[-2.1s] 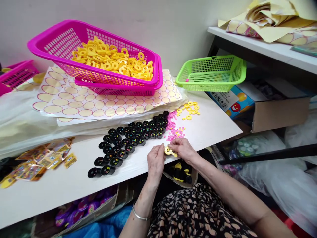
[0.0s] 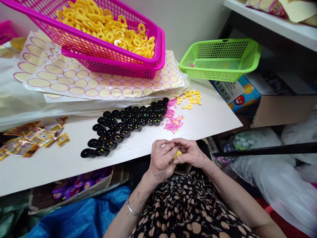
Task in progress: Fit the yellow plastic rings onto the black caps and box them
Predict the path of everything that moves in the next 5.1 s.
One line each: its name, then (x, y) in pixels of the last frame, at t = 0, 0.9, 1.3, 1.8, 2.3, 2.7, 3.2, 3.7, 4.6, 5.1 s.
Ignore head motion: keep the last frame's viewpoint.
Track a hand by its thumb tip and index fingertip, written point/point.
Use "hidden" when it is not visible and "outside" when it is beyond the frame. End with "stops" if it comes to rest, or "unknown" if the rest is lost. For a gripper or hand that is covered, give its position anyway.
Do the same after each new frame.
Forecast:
black plastic cap: hidden hidden hidden (157, 121) (158, 136) (156, 137) (157, 137) (158, 136) (158, 139) (159, 140)
left hand: (178, 157)/(181, 151) (157, 132)/(158, 126) (159, 123)/(157, 119) (158, 125)/(157, 123) (163, 139)/(159, 132) (158, 140)/(160, 134) (161, 139)/(161, 133) (162, 139)/(159, 132) (148, 133)/(149, 132) (158, 132)/(158, 134)
right hand: (175, 163)/(170, 146) (175, 160)/(172, 154) (177, 139)/(175, 142) (174, 135)/(173, 138) (164, 134)/(163, 136) (159, 135)/(159, 139) (161, 134)/(160, 137) (188, 108)/(189, 104) (159, 139)/(159, 136) (159, 131)/(159, 134)

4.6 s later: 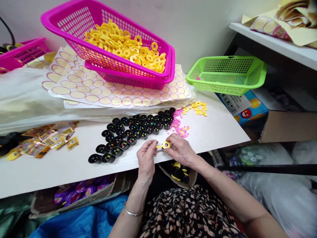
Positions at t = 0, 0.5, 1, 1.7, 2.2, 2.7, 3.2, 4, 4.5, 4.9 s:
black plastic cap: (165, 149) (166, 150) (165, 151) (169, 156) (179, 168) hidden hidden hidden hidden hidden
yellow plastic ring with tab: (166, 145) (167, 146) (166, 148) (171, 152) (180, 165) (186, 171) (185, 177) hidden hidden hidden
left hand: (157, 142)/(157, 141) (166, 142)/(166, 143) (165, 141)/(164, 143) (175, 156)/(172, 147) (184, 175)/(185, 161) (189, 177)/(193, 171) (185, 185)/(188, 176) (164, 141)/(165, 141) (170, 147)/(167, 139) (170, 148)/(168, 140)
right hand: (166, 149)/(167, 145) (167, 141)/(166, 144) (166, 140)/(165, 144) (172, 150)/(173, 152) (182, 158)/(175, 156) (189, 180)/(181, 163) (184, 186)/(177, 170) (191, 143)/(188, 144) (190, 136)/(188, 138) (192, 134)/(190, 136)

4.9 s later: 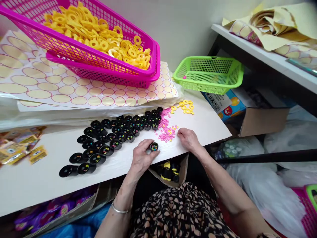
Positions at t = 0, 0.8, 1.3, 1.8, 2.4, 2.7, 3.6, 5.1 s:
black plastic cap: (154, 147) (154, 148) (152, 149) (149, 150) (154, 147) (155, 147) (155, 151) (156, 154)
yellow plastic ring with tab: hidden hidden hidden hidden (189, 110) (186, 114) (156, 149) (156, 150)
left hand: (158, 151)/(156, 143) (159, 152)/(157, 144) (159, 152)/(158, 147) (155, 151)/(157, 146) (158, 151)/(156, 144) (159, 153)/(152, 139) (149, 150)/(149, 148) (154, 144)/(155, 149)
right hand: (180, 134)/(178, 136) (182, 134)/(179, 135) (155, 147)/(155, 150) (155, 149)/(154, 152) (191, 113)/(191, 112) (190, 118)/(188, 122) (157, 154)/(155, 148) (155, 149)/(153, 148)

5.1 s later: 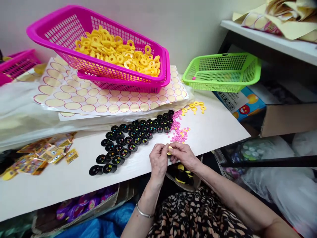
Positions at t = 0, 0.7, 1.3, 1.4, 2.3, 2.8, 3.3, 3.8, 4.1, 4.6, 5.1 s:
black plastic cap: (169, 155) (168, 155) (167, 154) (167, 155) (166, 157) (172, 164) hidden hidden hidden hidden (183, 179)
yellow plastic ring with tab: (170, 151) (170, 151) (169, 151) (168, 151) (167, 153) (172, 160) (183, 171) (182, 171) (185, 173) (187, 174) (188, 185)
left hand: (168, 145)/(169, 150) (171, 144)/(168, 149) (167, 144)/(167, 150) (166, 144)/(167, 151) (165, 155)/(165, 146) (173, 165)/(175, 155) (183, 170)/(185, 166) (184, 170)/(185, 169) (185, 172)/(188, 167) (132, 172)/(127, 168) (174, 190)/(174, 179)
right hand: (169, 150)/(167, 150) (167, 154)/(167, 151) (174, 146)/(171, 153) (173, 145)/(171, 152) (167, 147)/(167, 152) (181, 175)/(172, 154) (181, 183)/(172, 162) (180, 179)/(174, 165) (183, 180)/(177, 166) (183, 180)/(179, 167) (188, 200)/(179, 173)

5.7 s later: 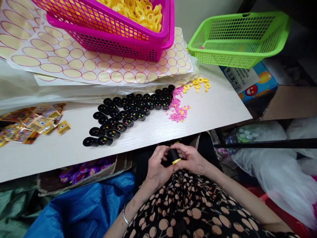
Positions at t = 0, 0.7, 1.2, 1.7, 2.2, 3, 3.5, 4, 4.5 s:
black plastic cap: (174, 155) (174, 155) (173, 154) (175, 157) (167, 158) (170, 155) (175, 151) (172, 151) (174, 157)
yellow plastic ring with tab: (176, 161) (176, 162) (177, 155) (178, 156) (173, 157) (174, 154) (179, 149) (178, 151) (178, 156)
left hand: (179, 163)/(173, 149) (180, 164)/(176, 147) (172, 157)/(175, 151) (172, 159)/(176, 152) (174, 167)/(176, 156) (173, 158)/(174, 155) (176, 158)/(176, 148) (177, 157)/(177, 149) (176, 160)/(175, 159)
right hand: (175, 171)/(170, 152) (178, 164)/(175, 148) (177, 163)/(175, 152) (178, 163)/(173, 151) (176, 163)/(168, 151) (176, 165)/(172, 148) (180, 144)/(172, 146) (179, 157)/(173, 147) (179, 162)/(172, 150)

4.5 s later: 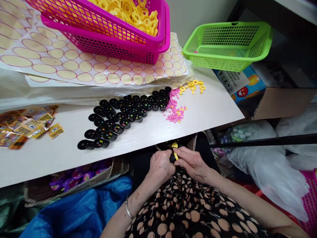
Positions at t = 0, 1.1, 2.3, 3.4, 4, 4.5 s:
black plastic cap: (172, 157) (171, 155) (170, 151) (173, 154) (177, 170) (173, 159)
yellow plastic ring with tab: (176, 156) (175, 153) (174, 150) (179, 154) (180, 173) (174, 165)
left hand: (174, 161)/(173, 160) (172, 157)/(170, 160) (172, 155)/(170, 154) (174, 158)/(178, 149) (176, 172)/(184, 165) (176, 166)/(176, 152)
right hand: (177, 162)/(170, 151) (175, 158)/(170, 154) (175, 158)/(170, 145) (180, 153)/(173, 148) (183, 183)/(165, 160) (174, 170)/(170, 153)

